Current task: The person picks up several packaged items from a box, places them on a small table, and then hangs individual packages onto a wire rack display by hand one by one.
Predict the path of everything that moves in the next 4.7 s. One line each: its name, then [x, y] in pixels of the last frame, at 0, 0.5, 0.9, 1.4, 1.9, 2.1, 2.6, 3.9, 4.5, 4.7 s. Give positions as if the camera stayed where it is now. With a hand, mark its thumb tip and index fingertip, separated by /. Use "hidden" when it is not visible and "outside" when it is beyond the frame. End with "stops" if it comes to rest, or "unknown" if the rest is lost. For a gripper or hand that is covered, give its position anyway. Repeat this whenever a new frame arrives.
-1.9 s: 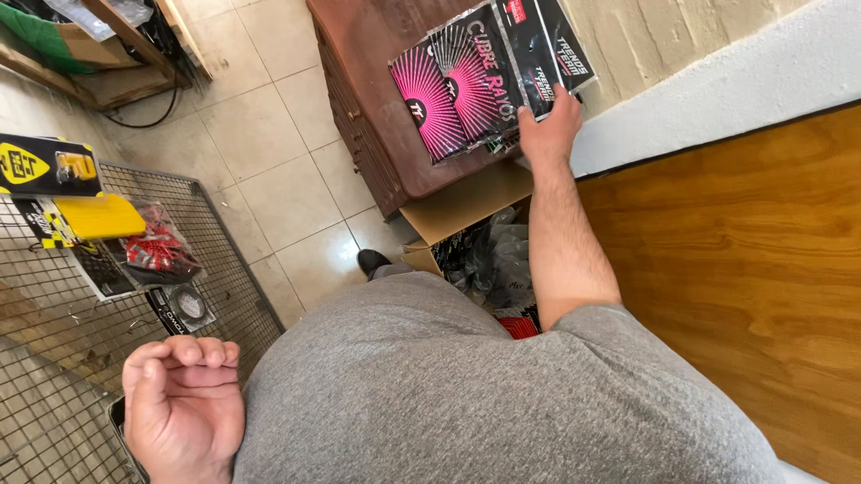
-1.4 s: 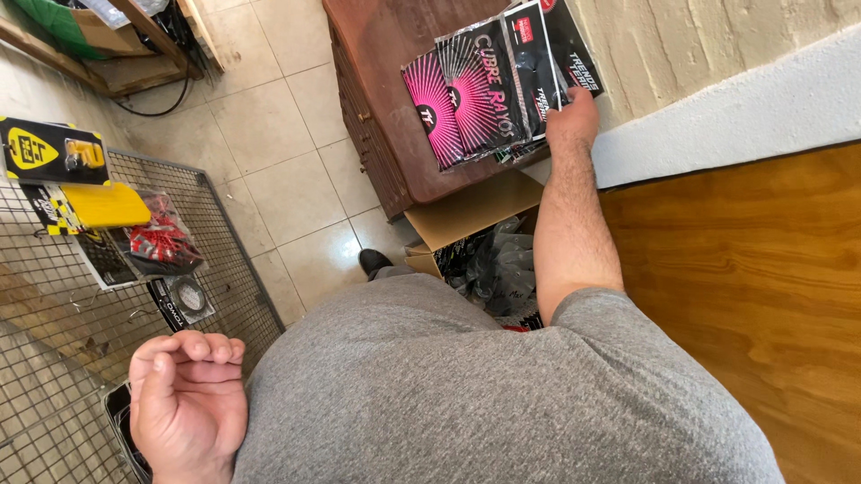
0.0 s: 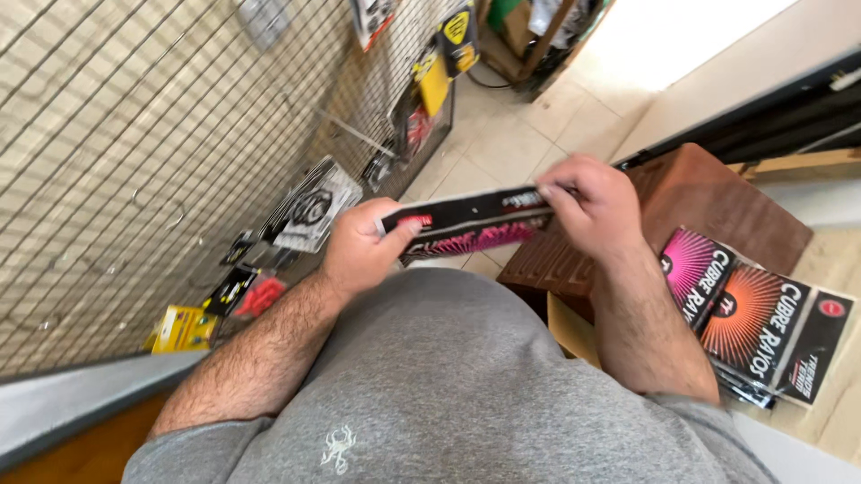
pink spoke cover pack with pink lettering: [468, 226] [406, 186] [393, 176] [396, 172] [354, 152] [318, 126] [300, 122] stops
orange spoke cover pack: [770, 329] [770, 329] [770, 329] [770, 329] [770, 329] [770, 329] [770, 329] [831, 342] [821, 259] [691, 207]
left hand: [420, 225]/[417, 219] [363, 200]/[361, 197] [355, 186]/[353, 180] [357, 186]/[353, 179] [310, 160]/[308, 159] [272, 138]/[273, 142] [278, 157]/[237, 128] [593, 259]/[602, 255] [578, 204]/[593, 159] [565, 182]/[554, 103]
right hand: [539, 188]/[540, 184] [444, 138]/[444, 139] [430, 122]/[432, 122] [429, 120]/[432, 119] [375, 87]/[379, 88] [337, 62]/[340, 69] [397, 86]/[396, 64] [790, 389]/[782, 396] [844, 329]/[835, 338] [761, 260]/[750, 271]

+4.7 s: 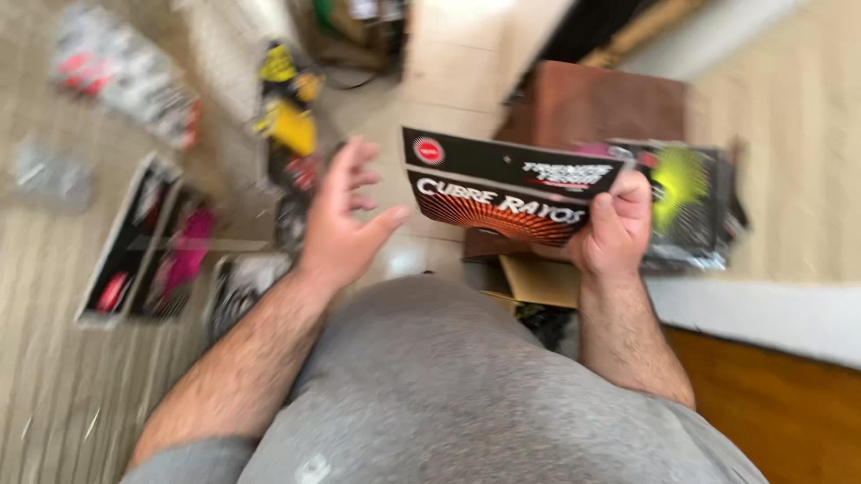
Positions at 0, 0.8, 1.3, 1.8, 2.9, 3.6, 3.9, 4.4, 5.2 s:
orange spoke cover pack: [509, 192] [283, 261] [282, 261] [270, 258] [195, 241] stops
yellow spoke cover pack: [679, 202] [679, 202] [679, 202] [679, 202] [679, 202] [679, 202] [692, 200] [716, 187] [433, 217]
left hand: [406, 209]/[357, 142] [252, 304]/[257, 314] [243, 308]/[246, 322] [220, 308]/[224, 314] [277, 288]/[260, 279] [482, 268]/[485, 261] [498, 275]/[502, 267] [485, 266]/[486, 261] [362, 218]/[356, 209]
right hand: [607, 191]/[608, 200] [332, 192]/[336, 193] [317, 194]/[322, 193] [293, 190]/[299, 190] [351, 222]/[351, 214] [698, 268]/[714, 280] [722, 250]/[735, 257] [758, 224]/[756, 226] [508, 194]/[511, 196]

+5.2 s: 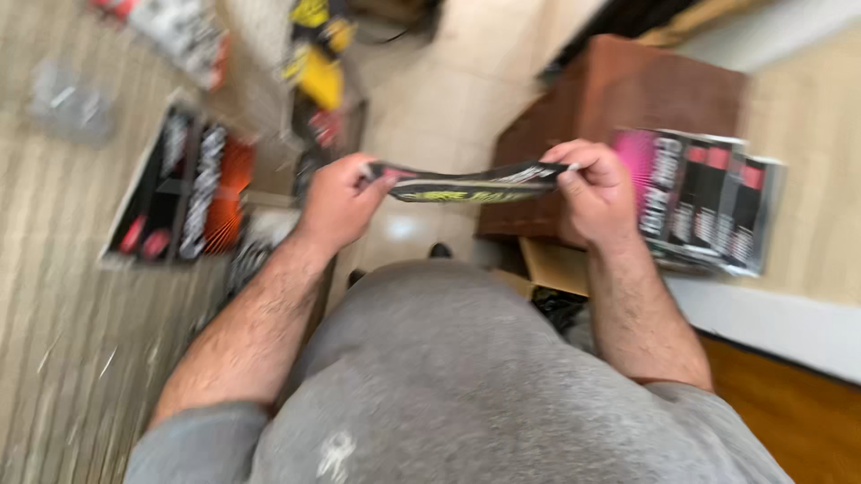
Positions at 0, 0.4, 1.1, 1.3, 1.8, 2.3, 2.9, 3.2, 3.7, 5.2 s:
yellow spoke cover pack: [468, 186] [354, 214] [321, 207] [322, 202] [331, 199] [308, 205] [223, 175] stops
pink spoke cover pack with white lettering: [659, 188] [659, 188] [659, 188] [659, 188] [659, 188] [659, 188] [659, 188] [659, 188] [656, 195] [438, 207]
left hand: [396, 178]/[391, 167] [292, 253]/[297, 260] [264, 260]/[270, 266] [272, 264]/[278, 272] [277, 256]/[282, 269] [244, 251]/[251, 258] [186, 262]/[160, 268] [318, 253]/[315, 244] [446, 226]/[456, 198] [363, 236]/[353, 250]
right hand: [561, 170]/[563, 173] [392, 144]/[389, 142] [329, 133]/[332, 134] [348, 136]/[349, 135] [339, 128]/[342, 128] [290, 122]/[291, 121] [236, 113]/[236, 101] [434, 195]/[440, 197] [697, 246]/[713, 244] [498, 181]/[503, 171]

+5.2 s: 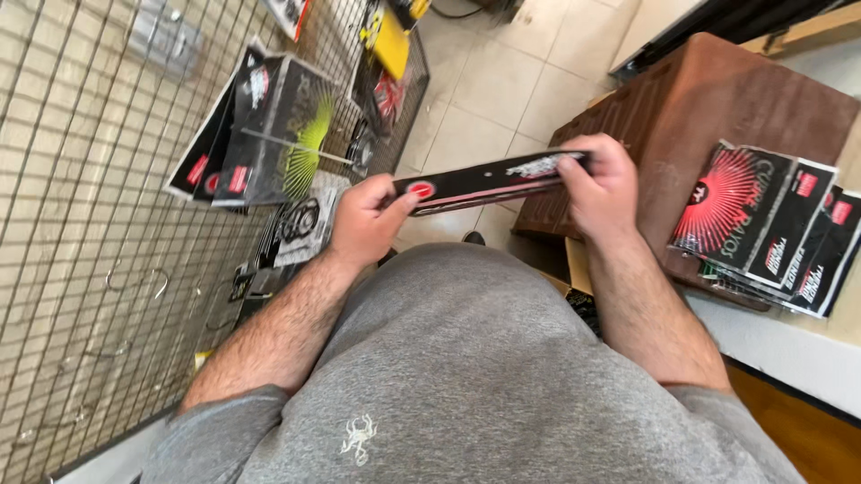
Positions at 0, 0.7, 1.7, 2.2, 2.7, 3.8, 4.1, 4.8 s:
pink spoke cover pack with white lettering: [491, 181] [371, 182] [295, 151] [286, 127] stops
red spoke cover pack: [753, 212] [753, 212] [753, 212] [753, 212] [750, 216] [705, 251] [627, 210] [375, 173]
left hand: [415, 197]/[403, 210] [310, 211]/[309, 238] [239, 205]/[224, 207] [430, 207]/[437, 195] [591, 202]/[600, 192] [692, 199]/[701, 202] [600, 175]/[602, 178] [317, 211]/[322, 227]
right hand: [562, 160]/[569, 150] [396, 117]/[406, 121] [306, 61]/[313, 57] [550, 211]/[552, 202] [755, 274]/[792, 289] [840, 294]/[831, 298] [739, 227]/[744, 229] [410, 107]/[420, 112]

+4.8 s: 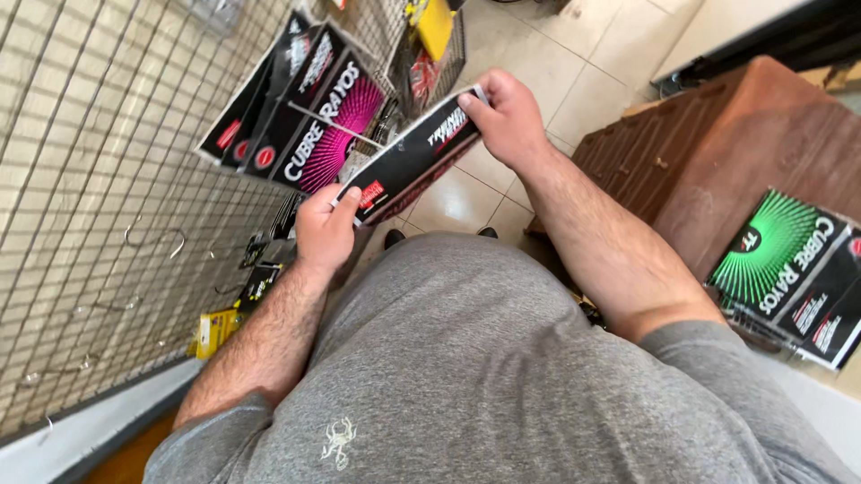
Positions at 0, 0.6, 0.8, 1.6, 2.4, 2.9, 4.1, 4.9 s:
red spoke cover pack: [414, 159] [403, 161] [393, 155] [319, 107] stops
green spoke cover pack with white lettering: [787, 269] [787, 269] [787, 269] [787, 269] [795, 265] [792, 259] [499, 206] [408, 171]
left hand: [354, 191]/[357, 208] [344, 189]/[351, 203] [332, 181]/[337, 196] [272, 182]/[252, 176] [547, 211]/[556, 201] [558, 226]/[564, 216] [436, 212]/[433, 210] [345, 190]/[346, 186]
right hand: [465, 97]/[475, 104] [433, 88]/[446, 89] [408, 81]/[416, 83] [417, 70]/[421, 68] [800, 326]/[825, 338] [830, 322]/[827, 325] [567, 187]/[570, 181] [425, 101]/[431, 102]

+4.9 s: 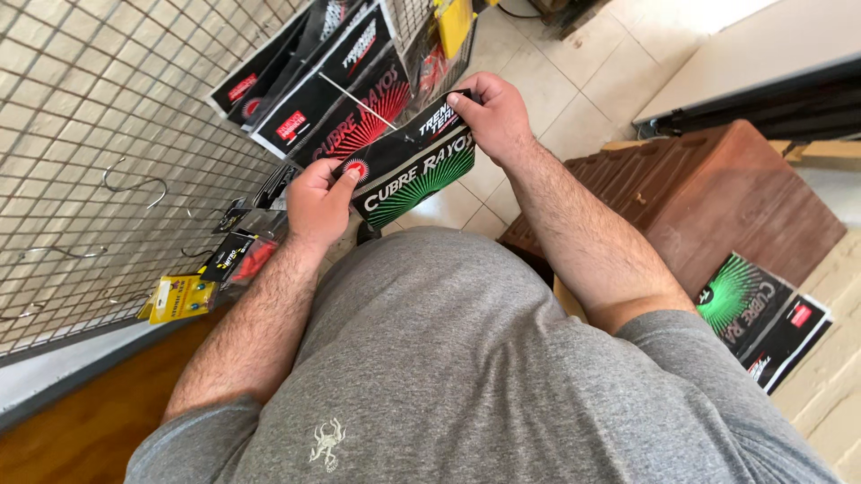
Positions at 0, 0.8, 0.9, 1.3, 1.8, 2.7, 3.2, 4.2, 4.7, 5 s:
green spoke cover pack with white lettering: [414, 164] [356, 114] [352, 102] stops
green spoke cover pack with green lettering: [760, 320] [760, 320] [760, 320] [760, 320] [733, 318] [816, 293] [598, 232] [420, 150] [406, 144] [358, 117]
left hand: [355, 172]/[355, 167] [298, 154]/[281, 144] [305, 168]/[270, 143] [448, 191]/[451, 176] [552, 208]/[560, 206] [543, 207]/[553, 198] [556, 209]/[558, 193] [358, 173]/[359, 200] [349, 170]/[348, 200] [300, 142]/[291, 176]
right hand: [450, 98]/[456, 101] [396, 37]/[399, 24] [429, 60]/[436, 43] [564, 221]/[565, 217] [752, 379]/[758, 400] [856, 370]/[858, 370] [708, 260]/[712, 263] [473, 102]/[476, 103] [458, 93]/[462, 92] [398, 42]/[402, 48]

